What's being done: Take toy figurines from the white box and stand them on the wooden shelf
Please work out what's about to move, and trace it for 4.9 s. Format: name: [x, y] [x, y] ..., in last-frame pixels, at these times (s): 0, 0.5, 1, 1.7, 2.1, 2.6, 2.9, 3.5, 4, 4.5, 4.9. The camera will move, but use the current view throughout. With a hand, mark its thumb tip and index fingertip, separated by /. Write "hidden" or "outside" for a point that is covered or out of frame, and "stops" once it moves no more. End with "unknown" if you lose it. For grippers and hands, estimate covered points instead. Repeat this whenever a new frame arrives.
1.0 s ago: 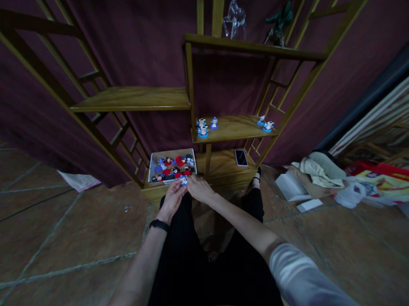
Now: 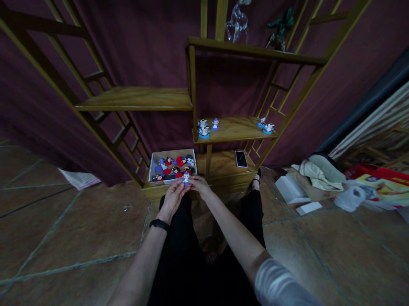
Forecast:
right hand: [188, 180]/[189, 179] [190, 180]/[189, 179] [190, 181]/[189, 179] [189, 182]/[189, 177] [188, 186]/[189, 177] [189, 185]/[188, 178] [188, 185]/[189, 179] [193, 184]/[193, 182] stops

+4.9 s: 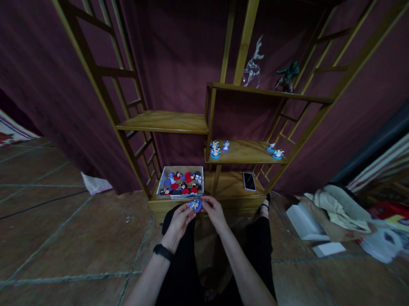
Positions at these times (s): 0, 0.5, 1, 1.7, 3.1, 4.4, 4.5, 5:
purple and white toy figurine: [196, 205] [197, 205] [199, 202] [199, 200] [201, 203] [201, 198] stops
left hand: [194, 208]/[193, 205] [193, 205]/[193, 203] [196, 208]/[195, 201] [198, 207]/[196, 200] [197, 205]/[197, 198] [199, 205]/[199, 202] [199, 205]/[200, 202] [202, 207]/[200, 199]

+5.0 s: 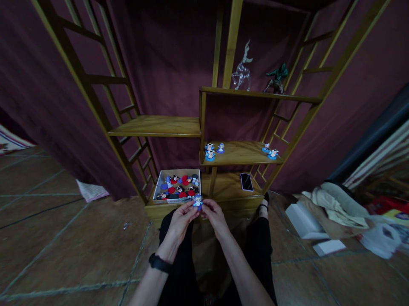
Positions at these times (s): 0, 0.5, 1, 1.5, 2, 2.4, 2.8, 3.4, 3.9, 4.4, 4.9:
purple and white toy figurine: [198, 203] [199, 203] [199, 204] [200, 205] [199, 203] [195, 198] [195, 193] [200, 196] [200, 196] [203, 198] [195, 194]
left hand: [197, 210]/[195, 202] [199, 211]/[196, 202] [199, 211]/[196, 205] [200, 213]/[197, 207] [197, 212]/[198, 201] [193, 206]/[194, 197] [195, 200]/[197, 195] [192, 205]/[197, 194] [191, 205]/[198, 194] [191, 208]/[199, 196] [195, 202]/[196, 194]
right hand: [203, 206]/[202, 203] [204, 206]/[203, 203] [204, 207]/[203, 203] [202, 208]/[201, 204] [199, 205]/[199, 202] [195, 200]/[196, 197] [197, 196]/[197, 194] [198, 199]/[198, 195] [199, 200]/[199, 196] [200, 202]/[200, 197] [197, 198]/[198, 195]

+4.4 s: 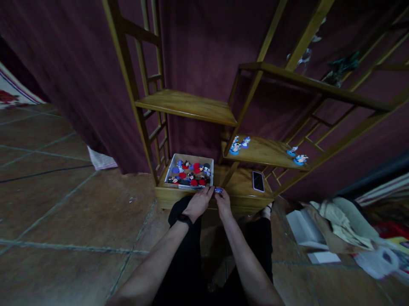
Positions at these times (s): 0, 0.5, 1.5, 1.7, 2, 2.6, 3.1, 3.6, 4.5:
purple and white toy figurine: [219, 190] [212, 186] [211, 185] [211, 186] [212, 188] stops
left hand: [206, 199]/[216, 188] [212, 193]/[212, 185] [210, 193]/[210, 187] [211, 193]/[210, 186] [210, 193]/[210, 187] [210, 192]/[212, 185] stops

